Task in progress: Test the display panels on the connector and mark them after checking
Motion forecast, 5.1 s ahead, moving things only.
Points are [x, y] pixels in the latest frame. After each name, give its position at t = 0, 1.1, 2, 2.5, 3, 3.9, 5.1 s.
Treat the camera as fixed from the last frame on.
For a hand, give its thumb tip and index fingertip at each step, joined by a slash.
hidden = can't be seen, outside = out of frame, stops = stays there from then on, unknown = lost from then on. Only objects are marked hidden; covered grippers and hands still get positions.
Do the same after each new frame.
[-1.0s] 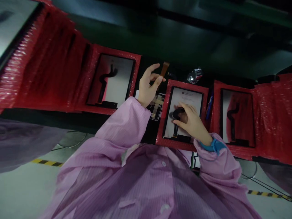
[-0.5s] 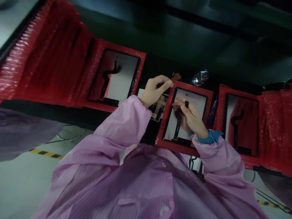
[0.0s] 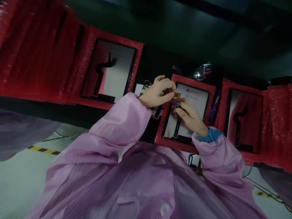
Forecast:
orange flex connector cable: [176, 96] hidden hidden hidden [169, 92] [167, 90] [167, 90]
left hand: [173, 94]/[173, 95] [173, 103]/[171, 107] [174, 104]/[171, 108] [175, 105]/[171, 107] [156, 86]/[160, 91] [154, 118]/[161, 108] [160, 125]/[167, 115]
right hand: [177, 109]/[176, 114] [177, 108]/[178, 114] [177, 107]/[177, 113] [174, 109]/[176, 112] [180, 106]/[176, 109] [207, 129]/[202, 127] [196, 136]/[200, 127]

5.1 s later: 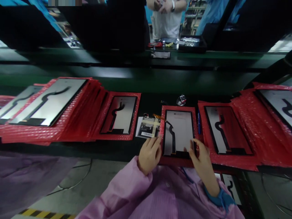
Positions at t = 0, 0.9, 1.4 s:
display panel with black ribbon cable: [179, 133] [152, 128] [153, 123]
left hand: [158, 144]/[162, 134] [143, 121]/[153, 117] [141, 121]/[149, 118]
right hand: [190, 147]/[192, 140] [152, 148]/[155, 133] [165, 140]/[169, 126]

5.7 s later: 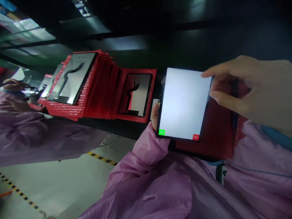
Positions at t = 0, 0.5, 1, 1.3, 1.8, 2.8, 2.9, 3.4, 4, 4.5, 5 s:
display panel with black ribbon cable: [184, 104] [184, 103] [186, 104] [186, 108] [199, 113] [200, 116] [200, 116] [212, 117] [206, 122] [206, 121] [204, 121]
orange flex connector cable: hidden hidden hidden hidden hidden [175, 92] [175, 92] [175, 92] [175, 92] [175, 92] [183, 106]
clear protective film: [185, 104] [199, 111] [210, 117] [187, 108] hidden hidden hidden hidden hidden hidden hidden
left hand: [157, 103]/[174, 99] [156, 102]/[174, 98] [158, 103]/[175, 101] [164, 106]/[181, 105] [208, 111]/[214, 95] [169, 123]/[174, 117] [169, 123]/[175, 117] [178, 132]/[181, 121] [179, 133]/[184, 122] [178, 126]/[182, 121] [183, 105]/[181, 109]

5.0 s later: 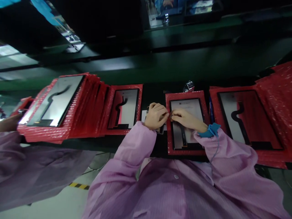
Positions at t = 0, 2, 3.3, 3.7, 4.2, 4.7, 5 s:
display panel with black ribbon cable: [188, 123] [190, 122] [61, 98] stops
red bubble-wrap sleeve: [187, 123] [190, 120] [62, 101] stops
display panel with black ribbon cable: [249, 120] [249, 120] [249, 120] [255, 121] [253, 127] [214, 127] [193, 126]
red bubble-wrap sleeve: [249, 122] [249, 122] [249, 122] [249, 124] [246, 128] [210, 129] [190, 129]
orange flex connector cable: [168, 113] [161, 98] stops
right hand: [172, 118]/[173, 121] [210, 82]/[208, 85] [186, 115]/[183, 109] [228, 149]/[234, 146] [227, 157]/[227, 156] [230, 158]/[239, 148] [210, 149]/[211, 139]

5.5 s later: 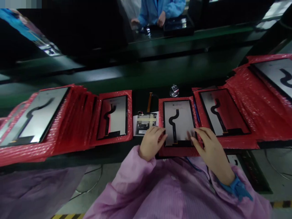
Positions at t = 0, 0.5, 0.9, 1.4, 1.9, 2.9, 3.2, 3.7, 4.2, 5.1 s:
orange flex connector cable: [150, 102] [151, 100] [146, 96] [147, 99] [153, 105] [162, 116] [162, 116] [162, 118] [162, 119] [154, 112]
left hand: [165, 132]/[165, 128] [151, 107]/[147, 98] [149, 100]/[141, 93] [148, 99]/[151, 100] [156, 104]/[156, 109] [162, 117]/[162, 121] [162, 117]/[162, 121] [163, 119]/[161, 122] [165, 118]/[164, 120] [151, 134]/[154, 126]
right hand: [193, 136]/[192, 129] [170, 126]/[172, 111] [168, 126]/[170, 113] [166, 118]/[174, 97] [168, 114]/[167, 123] [166, 119]/[168, 123] [166, 119]/[168, 123] [165, 120]/[167, 123] [166, 121]/[165, 122] [173, 109]/[170, 109]

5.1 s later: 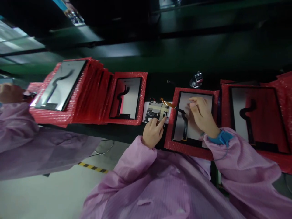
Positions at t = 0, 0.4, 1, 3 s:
display panel with black ribbon cable: [193, 119] [193, 119] [196, 119] [172, 104]
left hand: [160, 125]/[165, 117] [162, 127]/[168, 119] [176, 139]/[177, 130] [150, 113]/[169, 103]
right hand: [192, 104]/[188, 102] [203, 117]/[203, 111] [219, 145]/[220, 130] [163, 113]/[157, 103]

